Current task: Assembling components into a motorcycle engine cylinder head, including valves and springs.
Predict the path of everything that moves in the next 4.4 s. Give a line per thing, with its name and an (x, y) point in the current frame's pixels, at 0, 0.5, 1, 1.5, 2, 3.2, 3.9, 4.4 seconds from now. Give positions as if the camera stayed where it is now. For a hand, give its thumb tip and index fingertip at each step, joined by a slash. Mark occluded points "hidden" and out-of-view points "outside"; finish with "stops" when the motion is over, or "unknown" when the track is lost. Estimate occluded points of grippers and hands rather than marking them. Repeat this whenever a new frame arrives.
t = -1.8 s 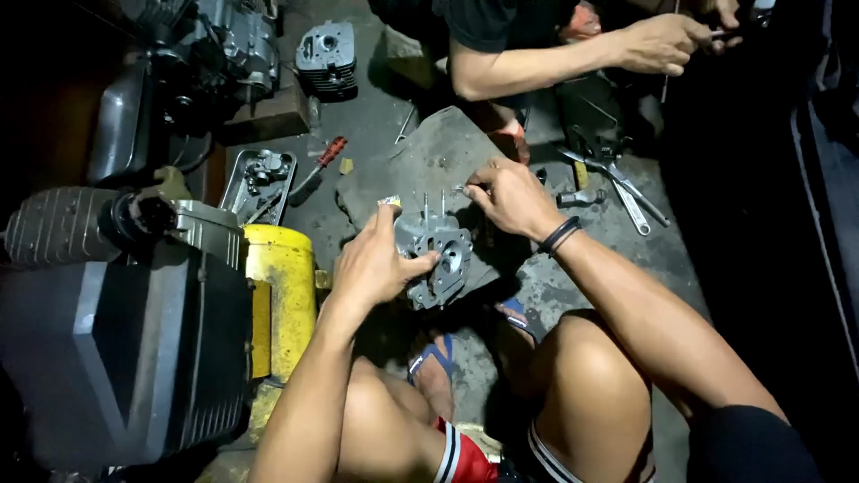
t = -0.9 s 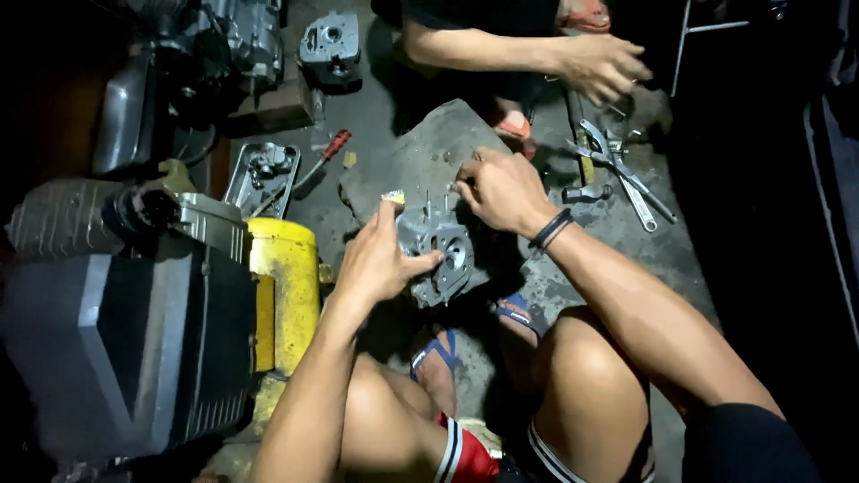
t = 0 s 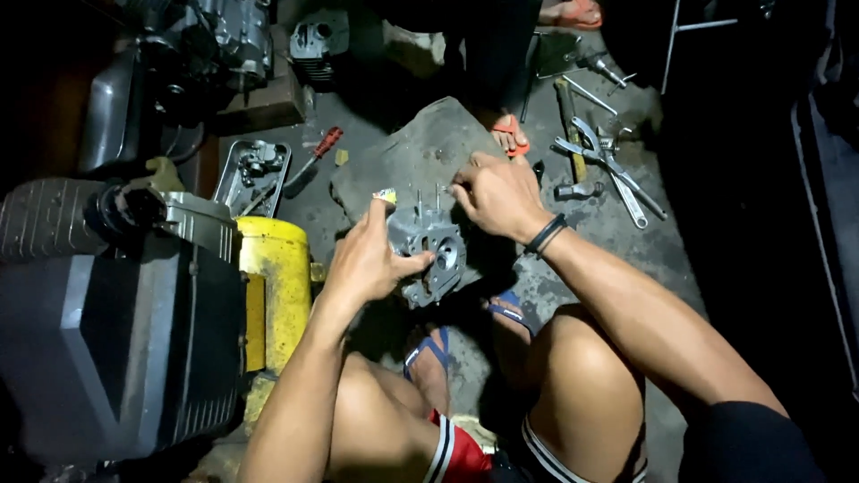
frayed steel cable brush: (450, 188) (429, 199) (435, 193) (438, 189) (438, 185) (488, 165) (510, 151) hidden
left hand: (432, 259)/(389, 212) (431, 257)/(392, 212) (432, 259)/(391, 209) (432, 259)/(393, 211) (435, 260)/(395, 211) (428, 310)/(399, 239) (429, 301)/(398, 236) (430, 301)/(402, 236)
right hand: (458, 188)/(463, 189) (440, 196)/(444, 198) (445, 195)/(451, 195) (448, 188)/(454, 189) (447, 189)/(457, 187) (499, 179)/(494, 166) (519, 157)/(523, 145) (470, 266)/(466, 253)

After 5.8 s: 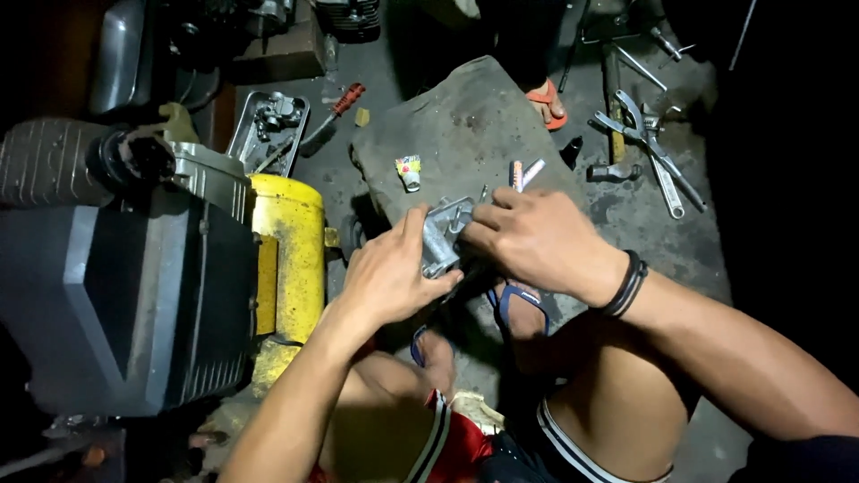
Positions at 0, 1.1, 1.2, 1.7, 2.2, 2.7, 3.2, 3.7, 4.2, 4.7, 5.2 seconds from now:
aluminium cylinder head with studs: (447, 239) (445, 236) (444, 236) (444, 233) (443, 235) (444, 237) (441, 236) (441, 238) (442, 233) (446, 192) (455, 202)
left hand: (451, 277)/(422, 214) (448, 272)/(418, 211) (451, 272)/(419, 210) (448, 272)/(422, 209) (448, 271)/(419, 210) (450, 273)/(422, 209) (449, 274)/(423, 211) (446, 273)/(422, 212) (456, 267)/(426, 211) (445, 239)/(419, 175) (459, 247)/(434, 181)
right hand: (467, 239)/(482, 235) (477, 216)/(492, 221) (468, 230)/(488, 234) (469, 225)/(484, 229) (460, 229)/(480, 232) (462, 223)/(478, 226) (472, 214)/(494, 218) (452, 231)/(459, 230) (438, 213)/(462, 217) (456, 216)/(454, 209) (478, 203)/(481, 192)

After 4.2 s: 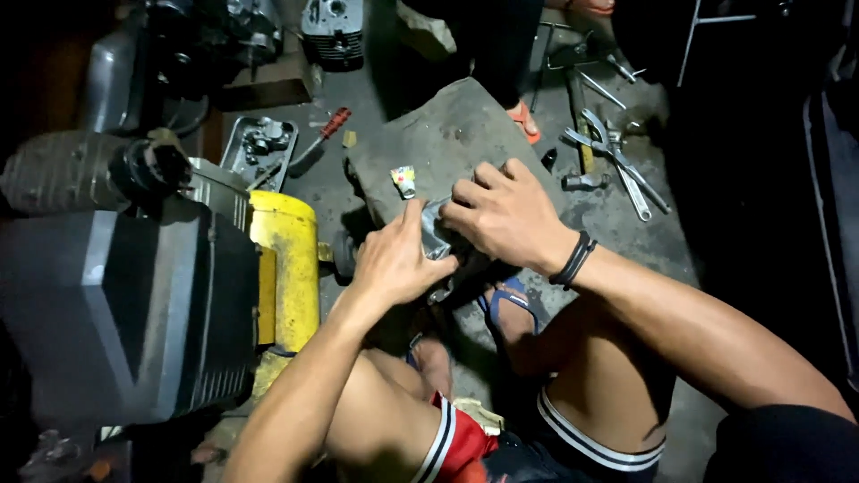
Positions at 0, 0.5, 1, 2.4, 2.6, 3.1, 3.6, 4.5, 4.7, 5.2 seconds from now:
aluminium cylinder head with studs: (439, 231) (441, 193) (449, 202) (438, 212) (439, 207) (409, 209) (419, 220) (438, 233) (438, 236) (444, 241)
frayed steel cable brush: hidden hidden (481, 191) (520, 146) (530, 148) (521, 158) (513, 169) (507, 150) (501, 156) (471, 171)
left hand: (453, 261)/(422, 211) (442, 237)/(416, 177) (454, 245)/(430, 183) (452, 254)/(419, 204) (452, 249)/(418, 198) (432, 252)/(379, 205) (445, 276)/(398, 222) (447, 276)/(421, 261) (446, 277)/(423, 266) (448, 289)/(413, 270)
right hand: (438, 207)/(459, 210) (454, 210)/(453, 203) (475, 196)/(478, 185) (541, 151)/(534, 139) (541, 156)/(541, 137) (538, 157)/(534, 147) (531, 170)/(524, 162) (525, 155)/(520, 137) (507, 164)/(490, 150) (453, 214)/(468, 164)

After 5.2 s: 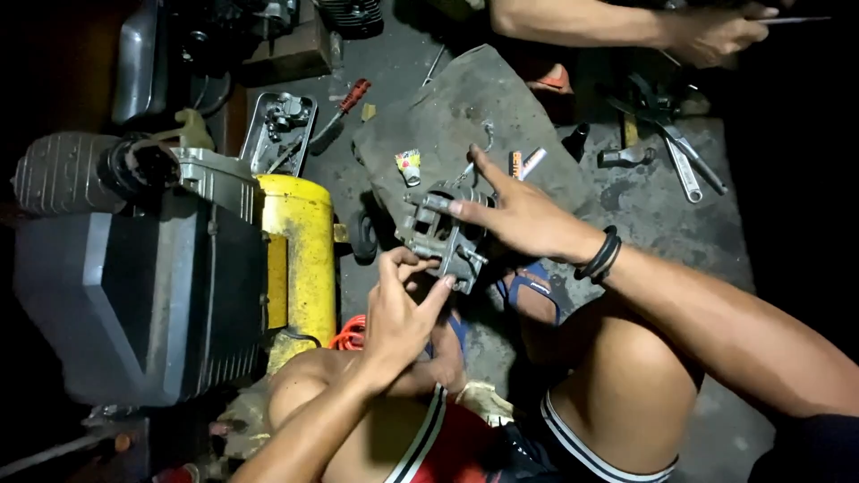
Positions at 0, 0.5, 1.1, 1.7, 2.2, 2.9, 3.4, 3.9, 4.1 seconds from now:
aluminium cylinder head with studs: (446, 235) (434, 235) (429, 223) (437, 220) (437, 219) (470, 216) (473, 220) (480, 226) (480, 235)
frayed steel cable brush: (475, 158) (475, 146) (460, 143) (449, 148) (450, 150) (486, 146) (490, 149) (474, 150) (471, 150)
left hand: (450, 286)/(415, 265) (429, 277)/(414, 235) (435, 275)/(414, 243) (440, 275)/(419, 232) (433, 276)/(415, 230) (458, 263)/(455, 243) (447, 254)/(437, 199) (470, 279)/(447, 225) (480, 282)/(452, 239)
right hand: (451, 209)/(475, 149) (446, 214)/(469, 137) (450, 213)/(458, 138) (452, 199)/(449, 141) (457, 200)/(451, 144) (506, 198)/(486, 139) (504, 197)/(495, 140) (502, 196)/(475, 144) (503, 204)/(471, 146)

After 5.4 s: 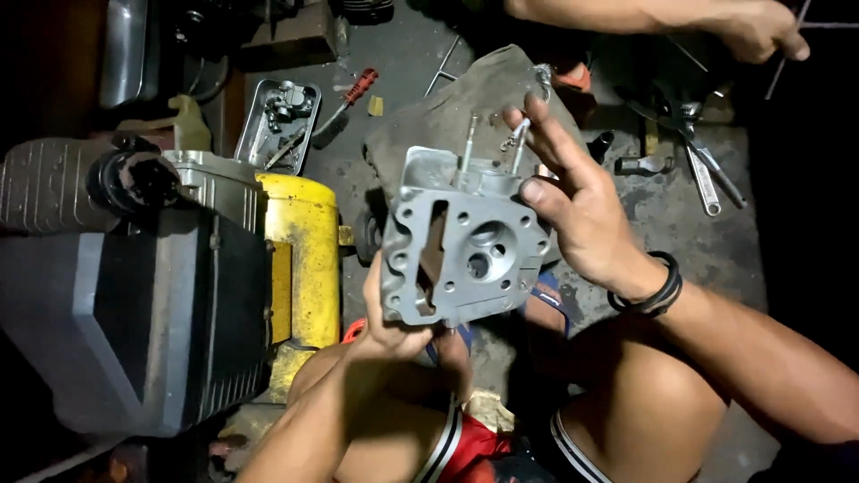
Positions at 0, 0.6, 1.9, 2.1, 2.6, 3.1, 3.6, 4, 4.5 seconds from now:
aluminium cylinder head with studs: (463, 244) (468, 255) (487, 299) (489, 300) (488, 287) (480, 282) (479, 288) (510, 288) (519, 276)
frayed steel cable brush: (528, 118) (540, 121) (563, 139) (563, 139) (588, 149) (586, 138) (537, 136) (575, 145) (587, 141)
left hand: (445, 310)/(423, 241) (421, 266)/(475, 257) (431, 298)/(453, 225) (438, 317)/(453, 225) (473, 312)/(430, 230) (480, 315)/(426, 238) (433, 301)/(426, 205) (466, 312)/(460, 201) (491, 290)/(473, 194)
right hand: (520, 191)/(529, 101) (543, 185)/(537, 102) (525, 273)/(570, 137) (522, 261)/(565, 132) (549, 277)/(595, 136) (551, 264)/(589, 136) (499, 249)/(538, 121) (548, 268)/(571, 147) (569, 237)/(582, 134)

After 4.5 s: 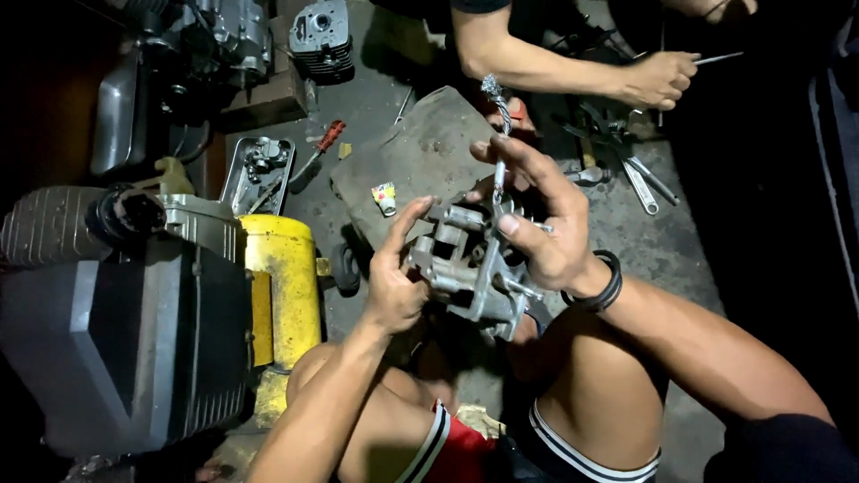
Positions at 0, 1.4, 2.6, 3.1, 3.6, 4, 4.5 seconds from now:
aluminium cylinder head with studs: (470, 266) (469, 245) (456, 198) (465, 189) stops
frayed steel cable brush: (503, 148) (487, 143) (553, 114) (491, 169) (489, 186) (500, 177) (491, 170)
right hand: (502, 225)/(500, 143) (515, 171)/(487, 130) (539, 130)/(541, 111) (479, 171)/(495, 189) (475, 192)/(483, 191) (480, 186)/(492, 201) (473, 181)/(487, 199)

